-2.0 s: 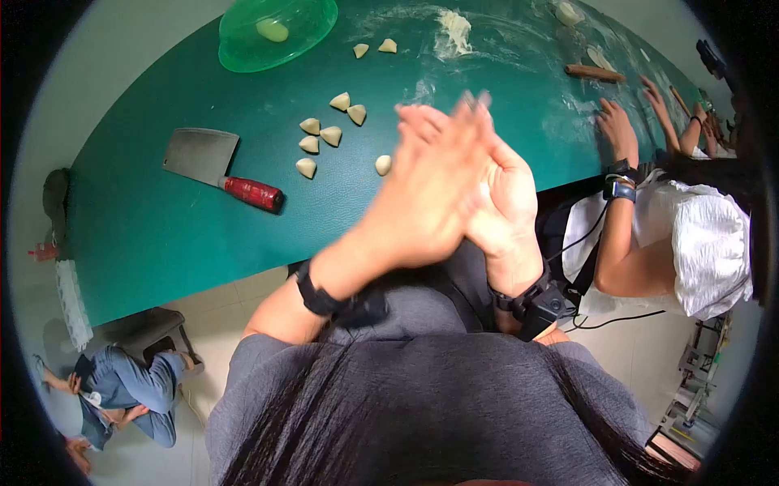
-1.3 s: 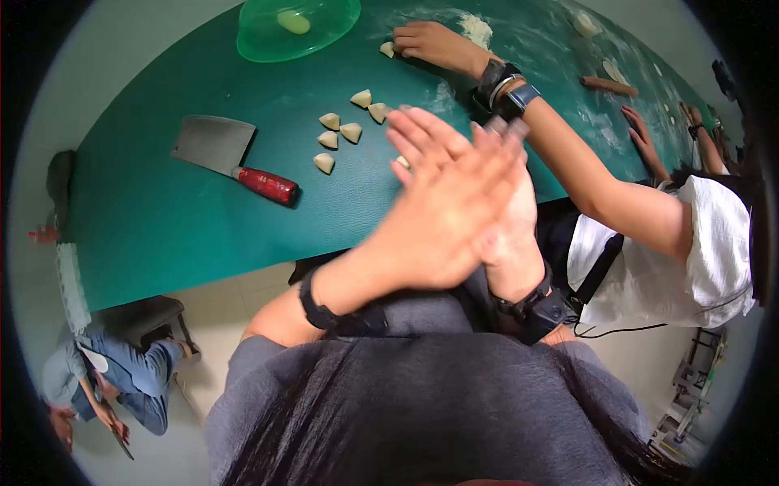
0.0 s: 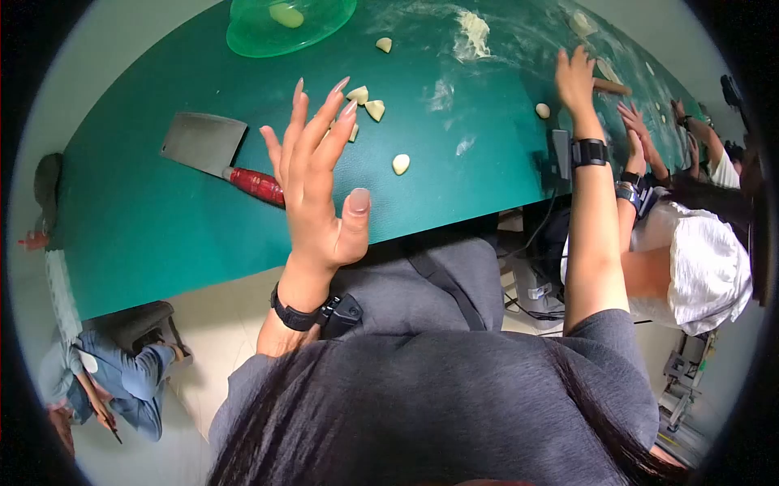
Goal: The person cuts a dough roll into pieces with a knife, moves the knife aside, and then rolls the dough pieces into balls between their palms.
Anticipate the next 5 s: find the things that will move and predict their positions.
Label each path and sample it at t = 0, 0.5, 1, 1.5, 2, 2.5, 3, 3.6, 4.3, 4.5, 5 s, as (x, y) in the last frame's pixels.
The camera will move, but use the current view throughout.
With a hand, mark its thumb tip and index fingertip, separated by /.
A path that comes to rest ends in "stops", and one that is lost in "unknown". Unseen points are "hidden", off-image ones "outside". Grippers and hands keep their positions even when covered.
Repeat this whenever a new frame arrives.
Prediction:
small pale dough piece: (543, 111) (543, 111) (558, 110) (570, 110) (575, 103) stops
small pale dough piece: (385, 45) (385, 45) (385, 45) (385, 45) (386, 58) (387, 75) hidden hidden hidden hidden hidden
left hand: (377, 192)/(355, 107) (288, 159)/(296, 113) (270, 188)/(287, 141) (263, 190)/(277, 147) (282, 185)/(286, 152) (312, 170)/(303, 132) (514, 209)/(527, 123) (525, 202)/(519, 127) (543, 223)/(553, 149) (520, 221)/(525, 149) (555, 268)/(572, 163)
right hand: (559, 49)/(580, 42) (545, 60)/(548, 47) (547, 98)/(571, 76) (516, 98)/(550, 84) (371, 54)/(363, 23) (386, 68)/(378, 64) (492, 83)/(385, 75) (442, 156)/(352, 164) (423, 150)/(353, 156) (532, 127)/(444, 96) (459, 144)/(374, 138)

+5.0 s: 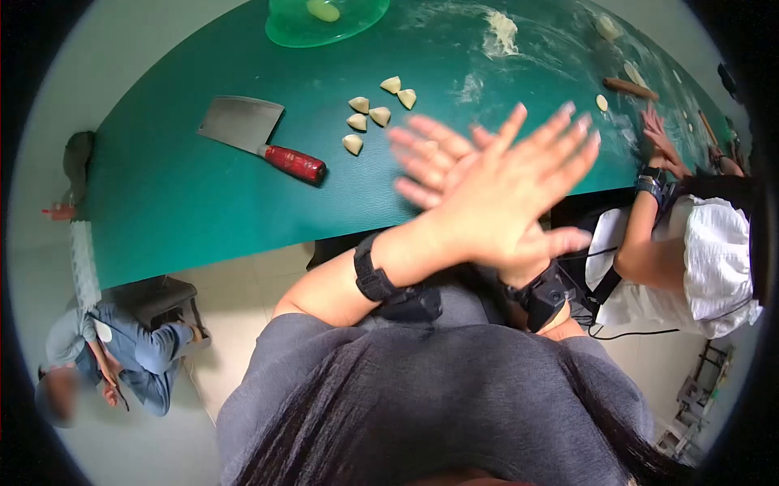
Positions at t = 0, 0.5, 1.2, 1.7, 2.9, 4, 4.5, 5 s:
small rounded dough piece: (430, 150) (430, 150) (430, 150) (430, 150) (430, 150) (430, 150) (430, 150) (437, 127)
left hand: (576, 245)/(590, 142) (551, 178)/(544, 87) (405, 157)/(333, 68) (219, 189)/(187, 157) (231, 165)/(229, 133) (241, 162)/(253, 131) (250, 169)/(281, 151) (248, 166)/(282, 152)
right hand: (486, 122)/(408, 115) (475, 133)/(402, 133) (484, 59)/(494, 29) (478, 19)/outside (458, 82)/(471, 48) (489, 81)/(496, 52) (519, 92)/(550, 63) (412, 159)/(408, 132)

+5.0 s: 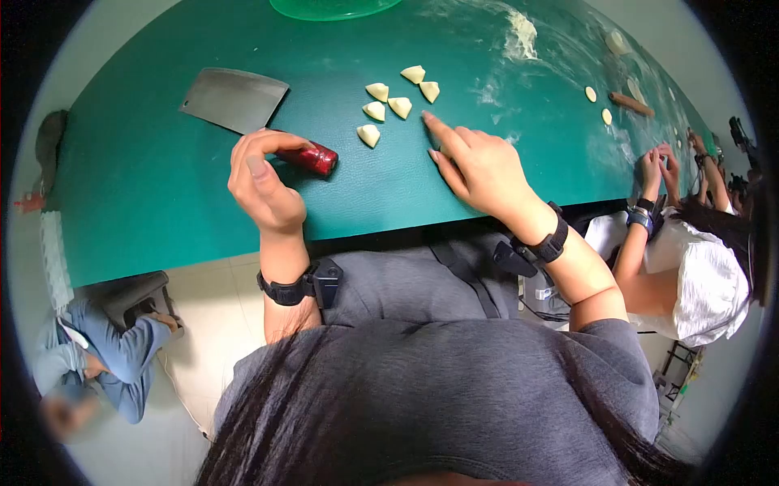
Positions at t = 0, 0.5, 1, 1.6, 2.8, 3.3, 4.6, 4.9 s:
small rounded dough piece: (464, 127) (476, 103) (420, 138) (342, 101) (433, 120) (442, 126) hidden (462, 149)
pale dough wedge: (430, 91) (430, 91) (430, 91) (430, 87) (464, 131) (467, 126) (468, 137) (469, 140)
left hand: (257, 159)/(293, 141) (273, 145)/(304, 142) (422, 139)/(427, 116) (355, 97)/(339, 97) (440, 127)/(438, 98) (447, 138)/(445, 110) (462, 153)/(467, 137) (470, 160)/(473, 136)
right hand: (435, 158)/(432, 129) (466, 106)/(465, 91) (429, 125)/(407, 139) (430, 89)/(446, 83) (478, 122)/(460, 111) (473, 140)/(467, 113) (481, 151)/(470, 123) (481, 152)/(469, 124)

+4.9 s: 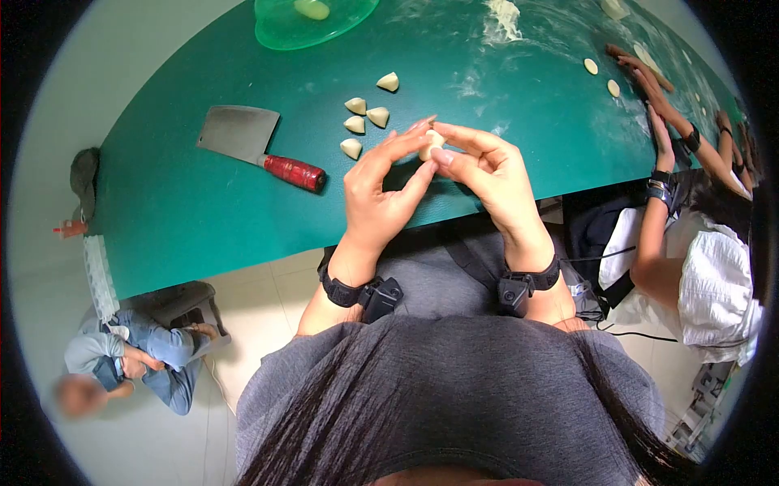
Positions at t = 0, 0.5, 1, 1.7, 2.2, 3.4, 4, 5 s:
small rounded dough piece: (426, 152) (424, 143) (410, 144) (424, 149) (434, 153) (430, 172) (411, 159) (429, 174)
pale dough wedge: (435, 141) (440, 130) (427, 132) (433, 145) (444, 149) (436, 170) (424, 162) (432, 174)
left hand: (434, 161)/(430, 137) (431, 156)/(422, 131) (422, 153)/(408, 136) (429, 167)/(427, 128) (443, 173)/(425, 128) (429, 183)/(446, 175) (412, 145)/(436, 151) (415, 147)/(442, 163)
right hand: (441, 152)/(433, 125) (448, 138)/(443, 119) (441, 141)/(431, 118) (432, 157)/(433, 129) (440, 161)/(438, 123) (435, 158)/(426, 154) (427, 188)/(426, 127) (431, 178)/(427, 165)

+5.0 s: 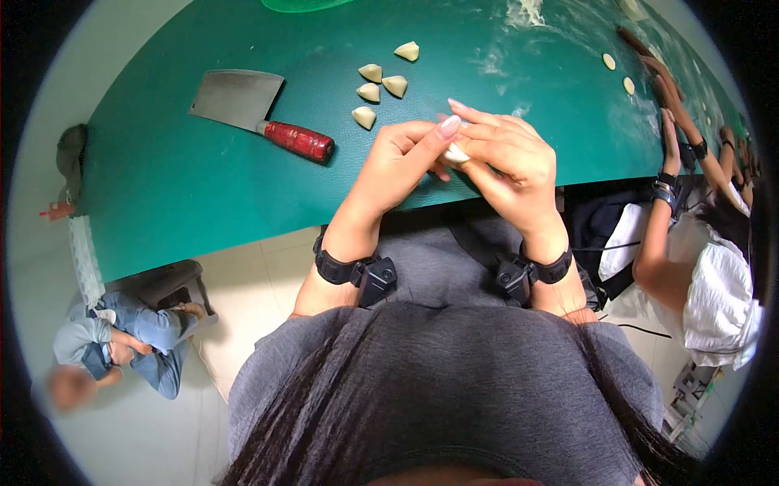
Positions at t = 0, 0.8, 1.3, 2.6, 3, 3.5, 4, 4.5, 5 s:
small rounded dough piece: (453, 153) (445, 135) (454, 128) (482, 128) (473, 150) (456, 139) (538, 136) (533, 133) (513, 137)
pale dough wedge: (459, 153) (461, 133) (468, 133) (490, 129) (479, 158) (467, 139) (541, 132) (535, 133) (514, 137)
left hand: (441, 122)/(464, 142) (452, 135)/(460, 107) (461, 142)/(465, 97) (468, 177)/(465, 99) (485, 186)/(473, 117) (468, 146)/(461, 113) (538, 215)/(532, 114) (538, 170)/(518, 37) (529, 132)/(500, 24)
right hand: (455, 157)/(453, 143) (457, 143)/(440, 137) (466, 139)/(464, 127) (465, 129)/(457, 132) (463, 165)/(472, 151) (474, 177)/(470, 131) (596, 100)/(520, 51) (567, 188)/(549, 72) (549, 183)/(521, 74)

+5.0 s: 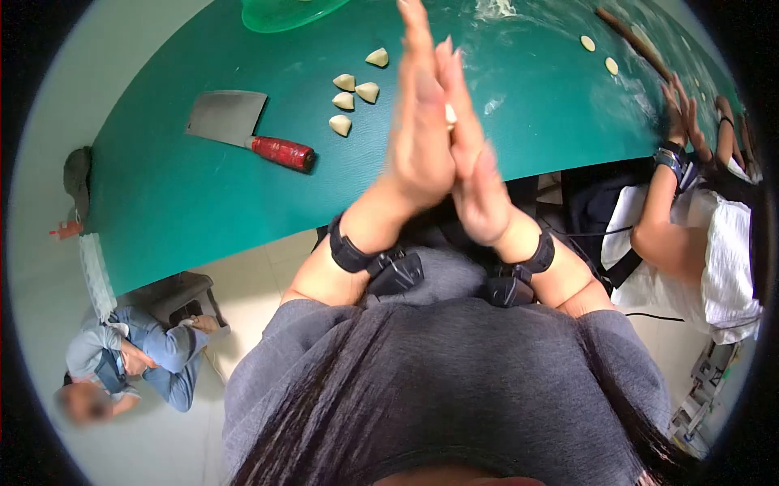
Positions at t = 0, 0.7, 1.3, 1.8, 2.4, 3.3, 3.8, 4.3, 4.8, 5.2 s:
small rounded dough piece: (449, 117) (464, 117) (450, 130) (441, 141) (449, 149) (434, 164) (444, 152) (346, 98) (392, 127) (393, 121)
pale dough wedge: (450, 117) (475, 117) (466, 125) (459, 134) (453, 149) (456, 156) (477, 150) (624, 148) (476, 93) (442, 118)
left hand: (462, 108)/(422, 13) (514, 144)/(438, 25) (450, 142)/(445, 117) (450, 151)/(441, 147) (438, 113)/(458, 163) (435, 123)/(433, 185) (443, 129)/(446, 154) (321, 78)/(354, 107) (376, 102)/(416, 124) (374, 97)/(413, 116)
right hand: (488, 155)/(458, 57) (487, 87)/(432, 70) (457, 131)/(448, 104) (450, 142)/(445, 124) (444, 119)/(456, 143) (436, 156)/(444, 149) (454, 146)/(463, 153) (643, 140)/(603, 162) (480, 97)/(456, 85) (455, 117)/(430, 93)

